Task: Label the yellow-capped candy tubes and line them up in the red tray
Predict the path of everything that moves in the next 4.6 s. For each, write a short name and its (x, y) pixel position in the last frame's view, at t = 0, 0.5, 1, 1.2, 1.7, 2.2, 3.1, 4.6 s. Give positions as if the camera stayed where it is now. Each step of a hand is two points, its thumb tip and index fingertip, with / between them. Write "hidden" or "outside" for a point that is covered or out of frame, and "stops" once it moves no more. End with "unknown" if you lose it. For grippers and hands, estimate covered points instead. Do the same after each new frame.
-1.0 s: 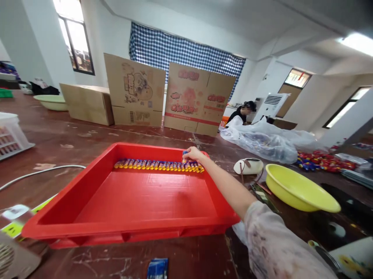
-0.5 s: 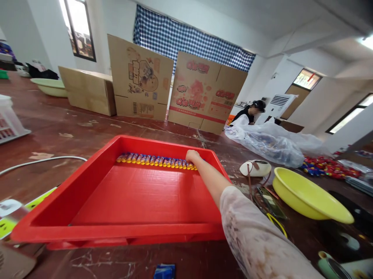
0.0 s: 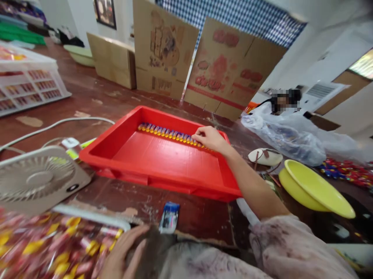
blue label sleeve: (170, 217) (169, 214) (171, 214) (172, 212) (181, 208) (189, 203) (177, 209) (164, 220)
left hand: (146, 246)/(152, 233) (155, 247)/(167, 227) (155, 250)/(169, 226) (158, 251)/(169, 227) (92, 270)/(101, 268) outside (167, 256)/(161, 239) (153, 252)/(151, 243)
right hand: (192, 142)/(195, 146) (172, 215)/(179, 220) (175, 212)/(181, 217) (171, 217)/(178, 221) (179, 215)/(187, 216) (185, 210)/(186, 214) (182, 214)/(180, 213) (159, 251)/(156, 234)

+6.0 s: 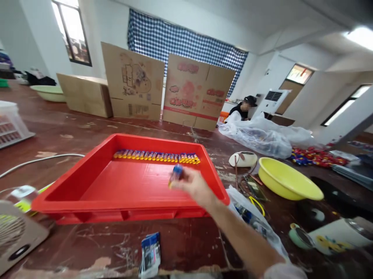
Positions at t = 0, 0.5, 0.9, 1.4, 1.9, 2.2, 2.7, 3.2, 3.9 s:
yellow-capped candy tube: (175, 177) (179, 157) (176, 159) hidden hidden hidden hidden hidden hidden
blue label sleeve: (177, 173) (179, 155) (176, 157) hidden hidden hidden hidden hidden hidden
blue label sleeve: (150, 253) (150, 253) (150, 253) (153, 254) (153, 252) (157, 251) (164, 243) (159, 241) (146, 256)
right hand: (168, 186)/(169, 178) (177, 153)/(180, 152) (171, 155)/(177, 152) (157, 242)/(164, 248) (152, 253)/(163, 259) (154, 254)/(165, 257) (159, 245)/(166, 244) (153, 243)/(153, 247) (138, 267)/(135, 263)

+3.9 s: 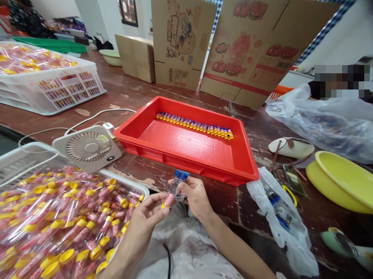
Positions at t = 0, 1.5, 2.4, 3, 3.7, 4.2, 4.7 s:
yellow-capped candy tube: (170, 199) (162, 191) (204, 122) (212, 122) hidden hidden hidden
blue label sleeve: (180, 183) (167, 185) (206, 121) (212, 120) hidden hidden hidden
blue label sleeve: (179, 185) (179, 185) (179, 185) (179, 185) (181, 187) (189, 185) (194, 181)
left hand: (171, 206)/(168, 195) (158, 196)/(157, 194) (209, 118)/(205, 118) (216, 117)/(212, 121) (173, 201)/(180, 192) (123, 200)/(130, 202) (130, 195)/(130, 190)
right hand: (176, 184)/(173, 182) (164, 189)/(161, 190) unknown

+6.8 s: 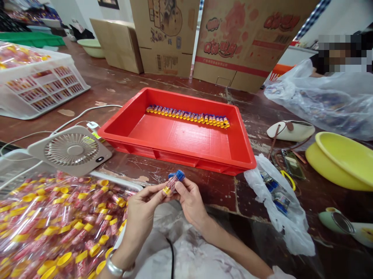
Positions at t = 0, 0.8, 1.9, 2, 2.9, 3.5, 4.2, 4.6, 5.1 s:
yellow-capped candy tube: (171, 185) (173, 181) (198, 113) (199, 114) hidden hidden hidden hidden hidden
blue label sleeve: (175, 180) (176, 177) (198, 112) (199, 113) hidden hidden hidden hidden hidden
blue label sleeve: hidden hidden hidden hidden (175, 180) (186, 179) (191, 175) (189, 173) (185, 175)
left hand: (168, 190)/(166, 184) (169, 185)/(167, 182) (200, 109)/(197, 109) (201, 112)/(197, 111) (167, 193)/(173, 186) (138, 201)/(142, 201) (58, 259)/(67, 260) unknown

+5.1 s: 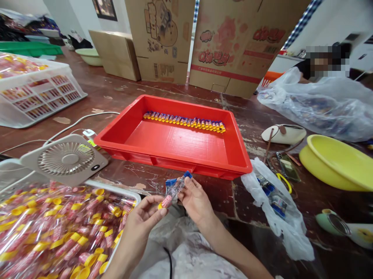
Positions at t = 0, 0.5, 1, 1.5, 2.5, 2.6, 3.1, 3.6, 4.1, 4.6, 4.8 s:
yellow-capped candy tube: (168, 198) (169, 195) (165, 193) (166, 192) (190, 114) (188, 117) hidden hidden hidden hidden hidden
blue label sleeve: (182, 182) (174, 185) (170, 187) (170, 186) (192, 112) (190, 115) hidden hidden hidden hidden hidden
blue label sleeve: (171, 185) (171, 185) (171, 185) (171, 185) (171, 185) (171, 185) (171, 185) (171, 185) (172, 188) (181, 184) (185, 182)
left hand: (167, 208)/(164, 200) (170, 205)/(167, 190) (163, 197)/(162, 192) (163, 196)/(161, 193) (192, 110)/(187, 116) (190, 112)/(187, 113) unknown
right hand: (185, 178)/(185, 180) (173, 189)/(168, 188) (169, 191)/(165, 188) (169, 191)/(165, 188) unknown

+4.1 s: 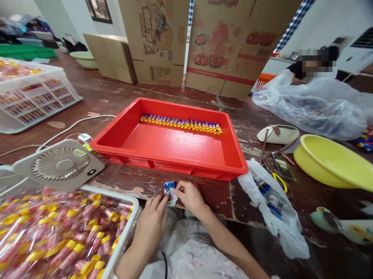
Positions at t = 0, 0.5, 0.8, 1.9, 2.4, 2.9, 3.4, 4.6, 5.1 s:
yellow-capped candy tube: hidden hidden hidden (156, 209) (163, 203) (162, 197) (160, 196) (168, 138) (182, 119)
blue label sleeve: (170, 191) (178, 188) (182, 185) (176, 185) (175, 186) (168, 187) (164, 189) (171, 135) (184, 118)
left hand: (164, 208)/(170, 196) (165, 211)/(170, 196) (105, 226)/(113, 226) (153, 217)/(154, 205) (162, 214)/(162, 202) (161, 209)/(159, 194) (158, 202)/(156, 196) (165, 142)/(160, 144) (184, 114)/(180, 114)
right hand: (172, 190)/(174, 194) (180, 186)/(182, 197) (181, 186)/(187, 188) (176, 182)/(178, 183) (177, 183)/(177, 184) (164, 194)/(159, 194) (160, 197)/(158, 194) (183, 174)/(175, 170) unknown

